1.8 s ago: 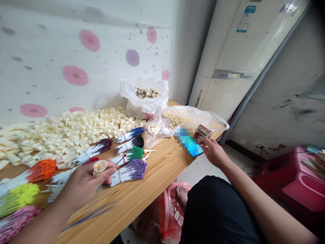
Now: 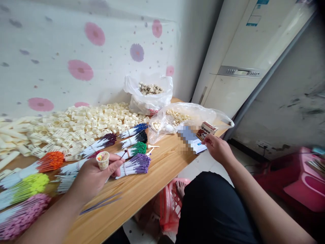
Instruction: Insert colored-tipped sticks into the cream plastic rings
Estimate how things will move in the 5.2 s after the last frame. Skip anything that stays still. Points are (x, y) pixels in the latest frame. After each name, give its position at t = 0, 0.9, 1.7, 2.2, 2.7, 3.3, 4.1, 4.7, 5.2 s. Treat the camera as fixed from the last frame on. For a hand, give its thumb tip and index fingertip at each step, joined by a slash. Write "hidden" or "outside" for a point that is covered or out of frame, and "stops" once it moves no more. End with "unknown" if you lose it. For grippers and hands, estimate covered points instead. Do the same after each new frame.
cream slotted plastic pen barrel: (103, 160) hidden hidden (99, 163) (94, 157) (97, 168) (108, 163) (119, 160) (119, 158)
dark maroon-tipped stick: (122, 157) hidden hidden (120, 159) (106, 172) (119, 164) (103, 164) hidden hidden
right hand: (208, 144)/(205, 143) (193, 129)/(191, 129) (198, 131)/(197, 133) (187, 130)/(185, 131) (119, 158)/(108, 153) (134, 162)/(124, 162) (112, 165)/(101, 169) (126, 157)/(123, 162) (123, 157)/(121, 163)

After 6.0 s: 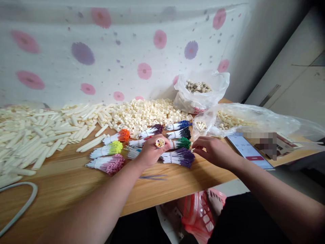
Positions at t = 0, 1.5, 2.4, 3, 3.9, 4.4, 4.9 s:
cream slotted plastic pen barrel: (160, 144) hidden (163, 151) (164, 151) (170, 150) (177, 150) (178, 147)
purple-tipped stick: hidden (182, 148) (184, 146) (175, 153) (177, 150) hidden hidden
right hand: (194, 149)/(193, 150) (189, 149)/(185, 145) (200, 148)/(197, 148) (192, 165)/(183, 166) (186, 156)/(179, 154) (189, 150)/(188, 151) (189, 150)/(184, 152)

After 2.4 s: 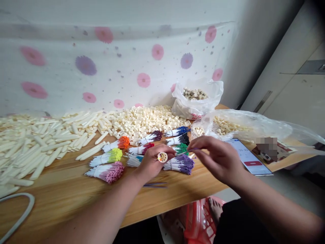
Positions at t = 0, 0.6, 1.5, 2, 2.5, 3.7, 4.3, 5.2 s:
cream slotted plastic pen barrel: (162, 157) (163, 157) (169, 157) (176, 156) (177, 154) (176, 163) (172, 161) (160, 152)
purple-tipped stick: (182, 153) (173, 160) (175, 157) hidden hidden hidden hidden hidden
green-tipped stick: hidden hidden hidden hidden hidden hidden (183, 155) (207, 146)
left hand: (174, 155)/(176, 155) (170, 154)/(172, 158) (175, 161)/(174, 154) (174, 160)/(181, 151) (175, 158)/(178, 150) (168, 161)/(177, 158) (178, 161)/(177, 165) (172, 151)/(173, 152)
right hand: (197, 154)/(194, 155) (189, 172)/(181, 173) (185, 163)/(177, 161) (187, 157)/(186, 158) (187, 157)/(183, 158) (189, 143)/(188, 145) (190, 157)/(187, 156) (217, 153)/(212, 147)

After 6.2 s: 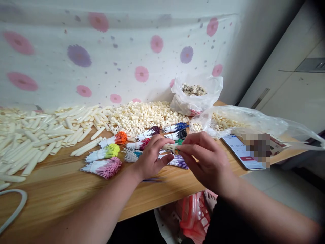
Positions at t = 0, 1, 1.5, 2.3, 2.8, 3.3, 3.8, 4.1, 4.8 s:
cream slotted plastic pen barrel: (170, 147) (172, 141) (159, 138) (177, 134) (174, 132) (174, 129) (165, 145) (159, 146) (161, 153)
black-tipped stick: hidden hidden hidden hidden hidden (188, 126) (175, 141) (171, 150) (178, 157)
left hand: (174, 156)/(175, 144) (168, 146)/(168, 146) (164, 141)/(159, 146) (175, 138)/(173, 138) (173, 134)/(170, 135) (173, 135)/(171, 135) (176, 152)/(174, 156) (172, 152)/(170, 158) (167, 150)/(169, 153)
right hand: (183, 152)/(178, 152) (193, 130)/(188, 130) (182, 134)/(180, 133) (181, 133)/(179, 132) (181, 132)/(180, 131) (195, 124)/(194, 127) (182, 148)/(178, 144) (176, 149)/(173, 147) (193, 165)/(187, 165)

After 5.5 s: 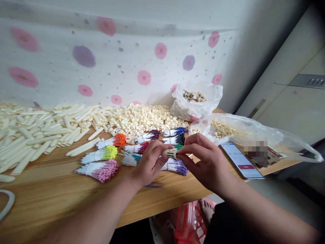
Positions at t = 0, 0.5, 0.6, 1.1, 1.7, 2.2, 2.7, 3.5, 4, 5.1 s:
cream slotted plastic pen barrel: (171, 154) (172, 151) (172, 150) (163, 139) (162, 140) (164, 141) (156, 141) (157, 146) (155, 146) (162, 158)
dark blue-tipped stick: hidden hidden hidden hidden (182, 132) (180, 131) (190, 121) (165, 162) (165, 163) (169, 155)
left hand: (168, 157)/(174, 148) (171, 155)/(170, 148) (170, 153)/(168, 147) (161, 144)/(161, 147) (159, 145)/(161, 145) (161, 144)/(162, 147) (161, 144)/(158, 147) (171, 153)/(168, 161) (170, 157)/(169, 160) (169, 157)/(165, 161)
right hand: (181, 153)/(181, 156) (181, 150)/(179, 154) (180, 151)/(178, 155) (187, 129)/(184, 130) (189, 130)/(190, 131) (186, 131)/(187, 130) (201, 123)/(200, 126) (179, 150)/(173, 147) (175, 157)/(170, 152) (175, 161)/(171, 162)

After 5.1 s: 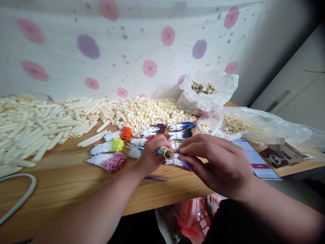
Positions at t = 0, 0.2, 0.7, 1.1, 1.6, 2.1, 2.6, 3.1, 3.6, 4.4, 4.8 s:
cream slotted plastic pen barrel: (167, 152) (167, 150) (175, 145) (175, 142) (161, 153) (148, 151) (144, 143) (142, 133) (147, 147) (151, 146) (144, 145)
left hand: (175, 152)/(171, 156) (174, 149)/(170, 152) (173, 148)/(174, 144) (173, 146)/(169, 143) (178, 159)/(169, 159) (168, 149)/(160, 154) (158, 138)/(153, 145) (149, 137)/(145, 143) (141, 150)/(146, 149) (156, 152)/(152, 154) (158, 151)/(156, 158)
right hand: (182, 158)/(178, 159) (181, 152)/(173, 152) (185, 145)/(184, 149) (185, 145)/(180, 148) (198, 129)/(195, 131) (180, 141)/(177, 142) (163, 155)/(161, 155) (158, 151)/(158, 153) (154, 152)/(155, 151) (168, 149)/(168, 154) (163, 152)/(161, 151)

